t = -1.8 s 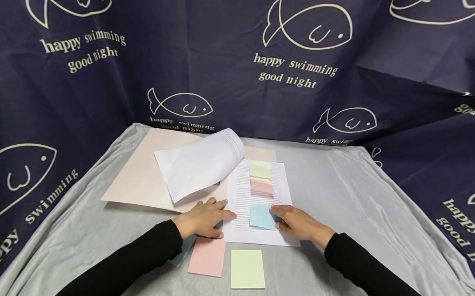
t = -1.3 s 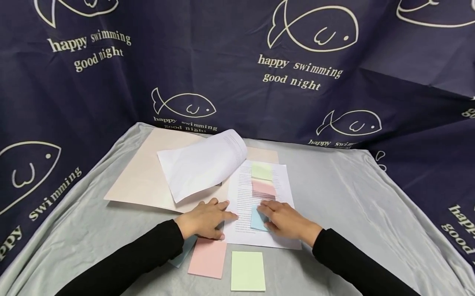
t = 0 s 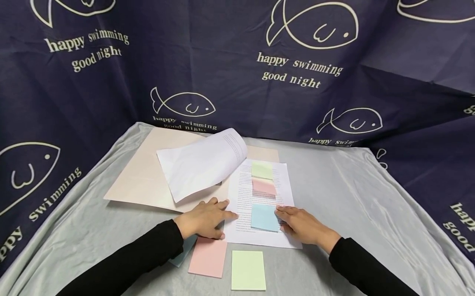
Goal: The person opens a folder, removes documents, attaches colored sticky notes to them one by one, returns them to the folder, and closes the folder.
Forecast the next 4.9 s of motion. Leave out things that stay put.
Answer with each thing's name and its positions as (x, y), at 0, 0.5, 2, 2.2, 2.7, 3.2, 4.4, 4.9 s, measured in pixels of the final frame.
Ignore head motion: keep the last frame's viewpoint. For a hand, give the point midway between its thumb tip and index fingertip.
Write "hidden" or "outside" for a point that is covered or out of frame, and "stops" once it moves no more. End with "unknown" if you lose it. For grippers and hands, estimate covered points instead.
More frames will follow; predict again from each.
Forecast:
left hand: (228, 230) (228, 230) (185, 186) (161, 183) (158, 185) (167, 177) (187, 162) (223, 177)
right hand: (278, 222) (287, 218) (295, 221) stops

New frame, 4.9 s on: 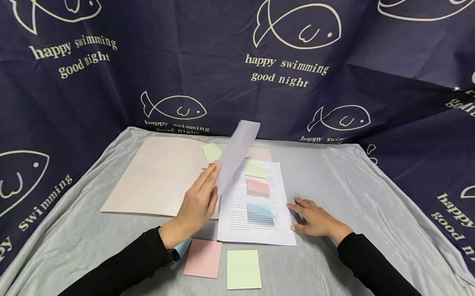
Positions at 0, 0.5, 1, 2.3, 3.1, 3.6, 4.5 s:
left hand: (213, 178) (238, 206) (247, 227) (237, 245) (232, 241) stops

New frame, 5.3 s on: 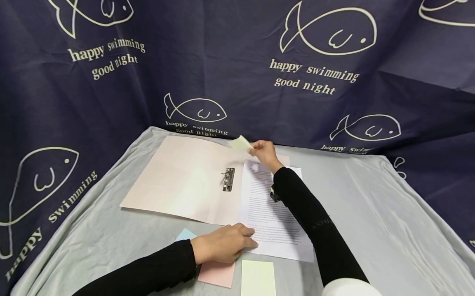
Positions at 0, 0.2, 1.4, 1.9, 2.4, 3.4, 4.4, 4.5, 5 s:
light green sticky note: (241, 146) (251, 146) (302, 195) (297, 198) (299, 194) (287, 198) (282, 209) (281, 209) (281, 214)
left hand: (248, 251) (248, 250) (249, 249) (249, 249) (248, 249) (249, 249) (250, 249) (250, 248) (259, 240)
right hand: (247, 150) (257, 148) (299, 180) (295, 188) (295, 189) (289, 203) (281, 211) (279, 210) (276, 212)

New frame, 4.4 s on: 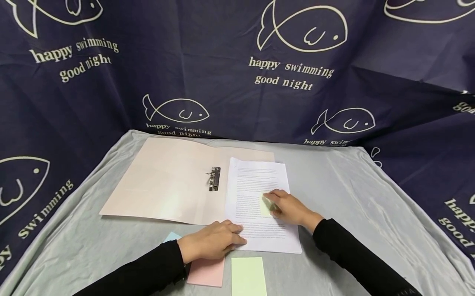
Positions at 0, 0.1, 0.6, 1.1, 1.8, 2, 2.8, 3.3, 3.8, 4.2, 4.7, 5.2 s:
left hand: (237, 248) (237, 246) (246, 238) (246, 237) (245, 236) (245, 236) (246, 237) (245, 236) (244, 236) (245, 236) (245, 236) (248, 231)
right hand: (266, 207) (264, 206) (262, 209) (267, 209) (280, 207) (269, 204) (267, 208) (284, 206) (296, 195) (290, 201) (288, 203) (287, 203)

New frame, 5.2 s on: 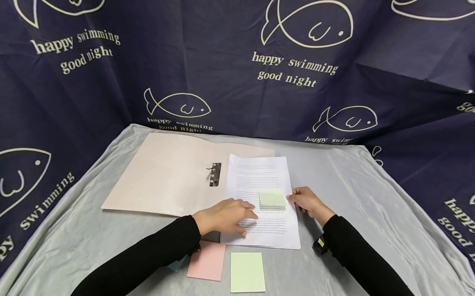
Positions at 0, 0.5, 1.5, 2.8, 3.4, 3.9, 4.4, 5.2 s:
stapled white printed document: (260, 199) (259, 200) (259, 199) (253, 179) (246, 181) stops
pale pink folder with metal clip: (193, 176) (180, 170) stops
left hand: (248, 227) (212, 173) (202, 157) (206, 152) stops
right hand: (287, 200) (287, 201) (287, 200) (282, 183) (273, 182) (276, 179) (274, 188) (276, 215)

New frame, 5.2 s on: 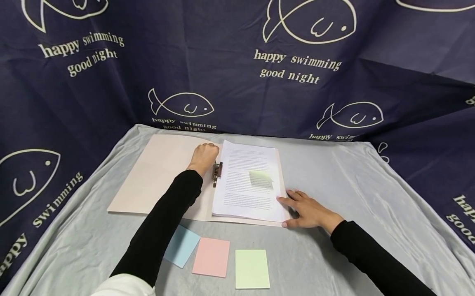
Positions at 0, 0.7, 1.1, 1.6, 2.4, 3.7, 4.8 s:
pale pink folder with metal clip: (183, 168) (182, 170) (184, 172) (187, 173) (187, 173) (192, 179) (192, 177)
left hand: (209, 151) (207, 168) (210, 179) (212, 190) (210, 191) (113, 187) (111, 192)

